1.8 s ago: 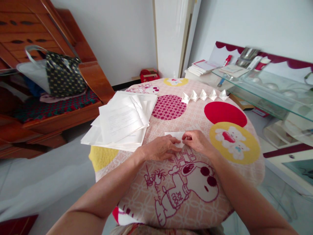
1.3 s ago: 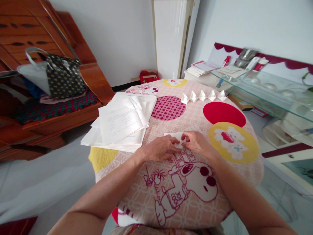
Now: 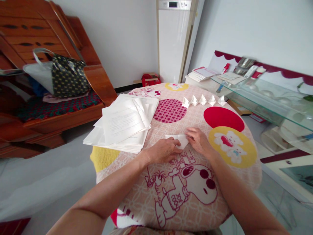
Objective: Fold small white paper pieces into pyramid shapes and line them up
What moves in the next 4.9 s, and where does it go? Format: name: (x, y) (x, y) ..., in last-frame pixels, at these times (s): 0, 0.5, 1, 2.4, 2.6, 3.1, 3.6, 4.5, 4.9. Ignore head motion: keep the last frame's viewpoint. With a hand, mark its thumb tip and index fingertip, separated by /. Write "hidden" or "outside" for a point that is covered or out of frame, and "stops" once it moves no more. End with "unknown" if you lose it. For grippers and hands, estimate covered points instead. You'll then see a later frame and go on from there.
left hand: (176, 157)/(181, 155) (176, 158)/(182, 155) (176, 158)/(182, 154) (168, 152)/(170, 154) (164, 147)/(166, 150) (173, 143)/(178, 142) (173, 146)/(174, 147) (174, 140)/(175, 140) (174, 140)/(175, 136)
right hand: (188, 136)/(184, 137) (187, 136)/(184, 140) (185, 135)/(184, 138) (183, 143)/(180, 148) (181, 145)/(181, 150) (181, 146)/(182, 152) (185, 140)/(181, 142) (192, 139)/(191, 139) (183, 139)/(181, 135)

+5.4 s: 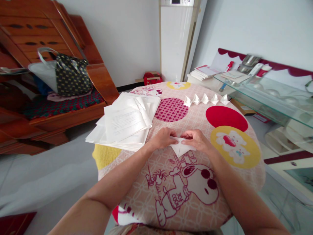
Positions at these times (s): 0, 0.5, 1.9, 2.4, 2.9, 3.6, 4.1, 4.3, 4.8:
small folded white paper: (180, 146) (179, 145) (183, 137) (180, 132) (179, 139) stops
left hand: (176, 142)/(175, 141) (177, 141)/(176, 144) (176, 133)/(170, 136) (170, 132)/(175, 133) (173, 144)/(174, 146) (167, 141)/(172, 139) (171, 139)/(172, 139) stops
right hand: (183, 142)/(183, 141) (183, 142)/(190, 146) (186, 138)/(185, 139) (187, 132)/(183, 136) (184, 144)/(184, 149) (187, 142)/(188, 146) (188, 141)/(188, 145) stops

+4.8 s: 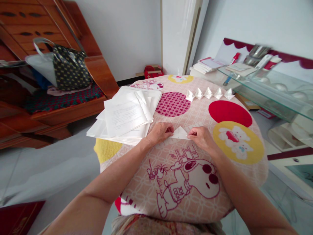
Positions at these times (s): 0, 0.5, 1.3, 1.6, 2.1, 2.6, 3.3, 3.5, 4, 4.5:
left hand: (171, 135)/(172, 134) (171, 134)/(173, 135) (171, 134)/(172, 134) (170, 134)/(171, 135) (173, 136)/(181, 140) (173, 138)/(183, 141) (172, 138)/(181, 142) (172, 138)/(180, 143) (176, 138)/(179, 141) (177, 135)/(178, 135)
right hand: (189, 136)/(189, 139) (189, 137)/(189, 139) (189, 136)/(189, 139) (190, 136)/(189, 139) (190, 136)/(190, 137) (192, 133)/(190, 135) (187, 138)/(185, 140) (195, 139)/(193, 140) (184, 137)/(183, 138) (183, 138)/(183, 139)

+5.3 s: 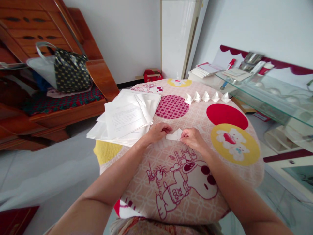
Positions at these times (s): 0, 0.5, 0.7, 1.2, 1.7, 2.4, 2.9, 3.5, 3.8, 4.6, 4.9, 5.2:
small folded white paper: (177, 136) (182, 131) (184, 126) (179, 121) (182, 124) (181, 123) (180, 123) (179, 123) (180, 123) (179, 123) (178, 123) (176, 123)
left hand: (165, 133)/(172, 133) (174, 130)/(174, 131) (179, 122)/(177, 123) (177, 117)/(174, 121) (178, 118)/(176, 123) (177, 116)/(176, 123) (178, 119)/(176, 123) (178, 119)/(176, 123) (178, 120)/(176, 122) (178, 120)/(176, 122) (177, 121)/(176, 122) (176, 119)/(171, 119)
right hand: (182, 140)/(182, 141) (187, 123)/(189, 128) (180, 125)/(181, 126) (179, 120)/(177, 121) (183, 118)/(180, 124) (180, 117)/(178, 126) (180, 116)/(178, 126) (181, 117)/(177, 124) (180, 118)/(177, 124) (180, 119)/(178, 124) (180, 118)/(178, 124) (180, 118)/(181, 128)

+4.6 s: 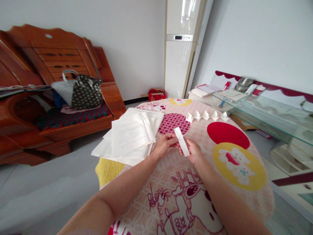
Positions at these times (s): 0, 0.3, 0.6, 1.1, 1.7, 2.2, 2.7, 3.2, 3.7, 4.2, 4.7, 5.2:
small folded white paper: (181, 141) (181, 141) (179, 141) (179, 134) (179, 143) (180, 144) (180, 146) (181, 147) (181, 148) (181, 147) (182, 148) (180, 149)
left hand: (180, 139)/(178, 140) (180, 140)/(178, 140) (178, 138)/(173, 137) (177, 136)/(176, 138) (179, 143)/(181, 139) (182, 149)/(181, 141) (180, 144)/(178, 144) (180, 144)/(177, 145) (180, 145)/(178, 147) (179, 139)/(178, 143) (183, 142)/(178, 145) (184, 141)/(178, 144)
right hand: (182, 137)/(180, 142) (182, 136)/(181, 142) (182, 137)/(183, 147) (181, 140)/(181, 146) (185, 139)/(181, 135) (183, 141)/(183, 143) (182, 141)/(183, 144) (181, 142)/(184, 147) (183, 144)/(187, 149) (183, 142)/(184, 147) (184, 141)/(184, 145) (182, 142)/(184, 149)

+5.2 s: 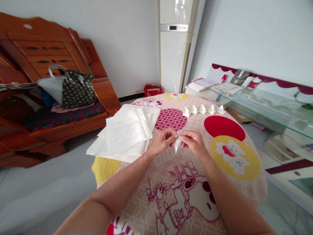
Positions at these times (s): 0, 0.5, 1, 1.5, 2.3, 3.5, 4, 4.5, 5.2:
small folded white paper: (177, 144) (179, 144) (184, 133) (171, 137) (177, 139) (180, 144) (180, 144) (181, 142) (181, 141)
left hand: (180, 135)/(175, 139) (179, 135)/(173, 143) (175, 134)/(172, 136) (168, 131)/(165, 133) (180, 139)/(178, 135) (180, 140)/(176, 142) (181, 140)/(177, 143) (182, 136)/(177, 140) (182, 137)/(177, 140)
right hand: (179, 136)/(181, 143) (182, 135)/(183, 140) (194, 127)/(194, 131) (189, 134)/(185, 129) (181, 135)/(180, 136) (181, 137)/(184, 139) (183, 138)/(184, 141) (183, 139)/(183, 139) (183, 136)/(183, 139)

